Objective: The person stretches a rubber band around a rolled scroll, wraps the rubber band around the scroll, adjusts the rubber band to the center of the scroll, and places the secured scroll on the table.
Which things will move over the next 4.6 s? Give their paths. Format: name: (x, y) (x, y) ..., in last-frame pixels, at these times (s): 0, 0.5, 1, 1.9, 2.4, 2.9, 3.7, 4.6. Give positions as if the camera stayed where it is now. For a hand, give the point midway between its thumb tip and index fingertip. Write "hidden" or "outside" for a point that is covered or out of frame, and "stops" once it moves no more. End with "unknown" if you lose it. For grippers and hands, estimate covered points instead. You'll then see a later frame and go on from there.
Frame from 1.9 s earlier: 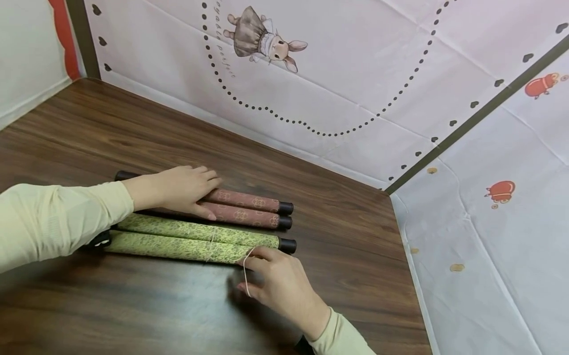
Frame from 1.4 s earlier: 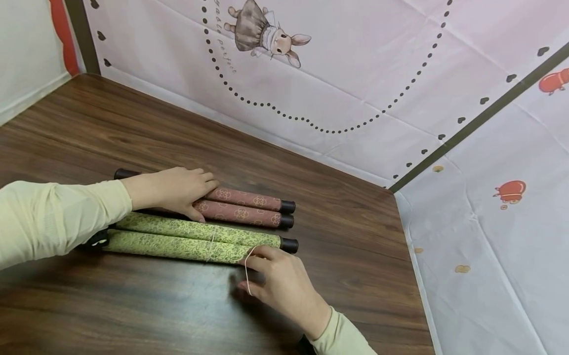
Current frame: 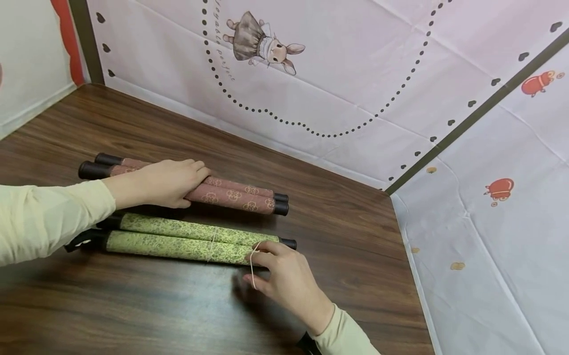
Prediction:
red patterned scroll: (188, 186) (181, 193) (169, 200) (174, 214) (174, 220) (172, 226) (166, 224) (162, 225)
white rubber band: (252, 264) (275, 238) (293, 226) (285, 235) (284, 250) (268, 265) (263, 261) (264, 261)
left hand: (190, 190) (181, 195) (172, 203) (177, 214) (175, 215) (177, 226) (171, 225) (159, 222)
right hand: (235, 267) (253, 239) (270, 220) (263, 218) (266, 227) (274, 230) (255, 251) (265, 240)

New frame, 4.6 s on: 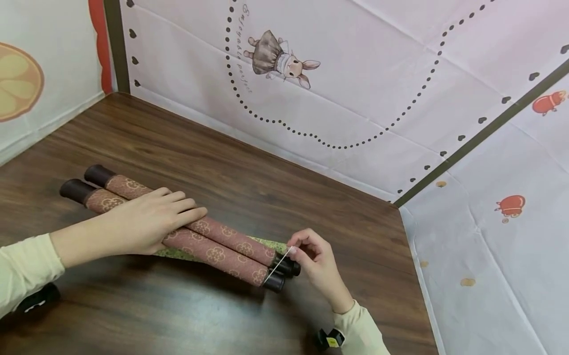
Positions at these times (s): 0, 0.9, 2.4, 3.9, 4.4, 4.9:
red patterned scroll: (181, 227) (188, 245) (176, 227) (170, 219) (171, 217) (178, 225)
white rubber band: (277, 265) (269, 288) (267, 257) (280, 249) (287, 248) (286, 262)
left hand: (179, 224) (187, 238) (178, 226) (173, 215) (173, 211) (178, 221)
right hand: (278, 245) (269, 265) (245, 256) (260, 242) (276, 236) (271, 241)

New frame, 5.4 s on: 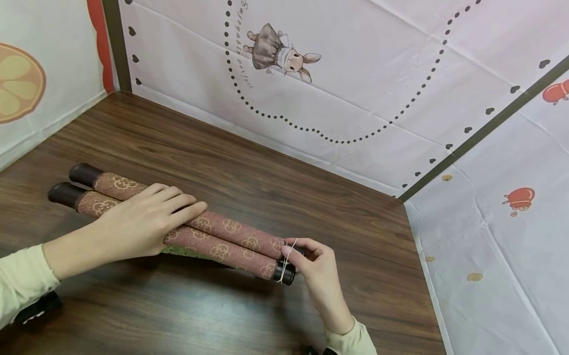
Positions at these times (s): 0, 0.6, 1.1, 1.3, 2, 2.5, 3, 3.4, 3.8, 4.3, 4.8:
red patterned scroll: (180, 224) (178, 228) (178, 228) (177, 227) (176, 229) (177, 226) (173, 228) (177, 238) (180, 243) (181, 242) (177, 237)
white rubber band: (285, 262) (276, 269) (276, 267) (274, 267) (271, 272) (275, 266) (278, 267) (272, 278) (272, 282) (268, 284) (265, 279)
left hand: (179, 219) (175, 222) (178, 225) (177, 225) (175, 226) (175, 222) (171, 224) (178, 231) stops
right hand: (275, 243) (292, 238) (284, 245) (283, 245) (260, 266) (267, 249) (276, 240) (268, 244) (260, 247) stops

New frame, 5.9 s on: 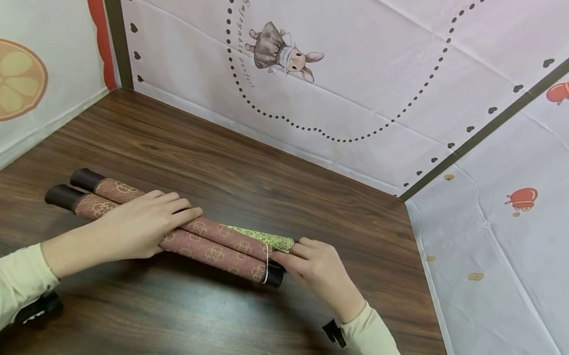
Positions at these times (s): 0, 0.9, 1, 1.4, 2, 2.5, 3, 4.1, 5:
red patterned scroll: (174, 228) (174, 223) (173, 222) (179, 219) (178, 215) (169, 217) (169, 219) (178, 225) (182, 225)
white rubber band: (268, 264) (270, 252) (270, 251) (275, 245) (274, 236) (271, 234) (269, 237) (273, 253) (274, 252)
left hand: (175, 225) (176, 221) (176, 219) (179, 216) (179, 214) (174, 216) (174, 218) (181, 222) (186, 224)
right hand: (267, 254) (256, 266) (256, 266) (255, 266) (255, 261) (261, 266) (266, 250) (258, 252) (260, 249)

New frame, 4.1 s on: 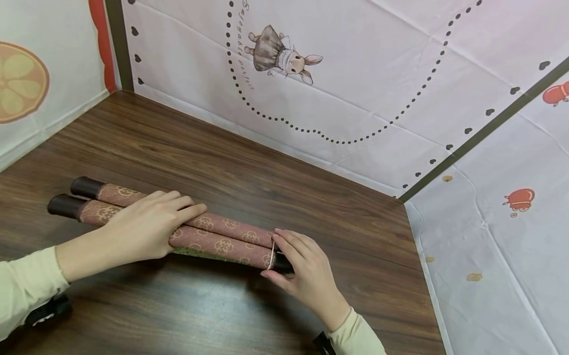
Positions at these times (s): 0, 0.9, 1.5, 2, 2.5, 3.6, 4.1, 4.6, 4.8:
red patterned scroll: (178, 226) (182, 226) (202, 227) (210, 229) (211, 229) (213, 229) stops
white rubber band: (272, 253) (273, 253) (286, 254) (282, 252) (284, 253) (276, 251) (268, 251) stops
left hand: (180, 223) (185, 225) (158, 216) (165, 216) (164, 215) (168, 217) stops
right hand: (257, 253) (260, 250) (269, 252) (266, 251) (269, 250) (263, 248) (247, 245) (257, 245) (252, 244)

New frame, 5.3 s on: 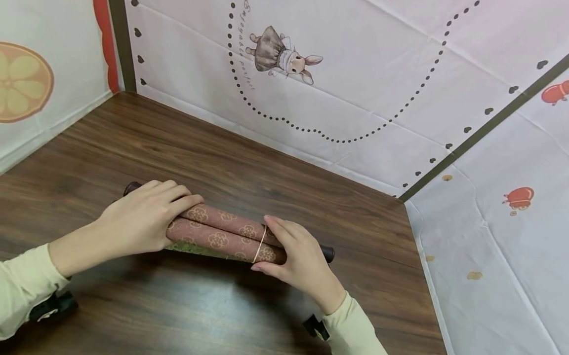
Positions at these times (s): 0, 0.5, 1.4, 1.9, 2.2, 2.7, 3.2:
red patterned scroll: (225, 231) (223, 231) (226, 232) (229, 237) (232, 238) (216, 215) (218, 202)
white rubber band: (260, 245) (258, 245) (251, 244) (249, 248) (249, 247) (237, 221) (238, 206)
left hand: (179, 219) (178, 219) (180, 220) (184, 223) (187, 225) (175, 207) (187, 197)
right hand: (246, 242) (245, 241) (242, 241) (233, 242) (232, 242) (268, 230) (270, 216)

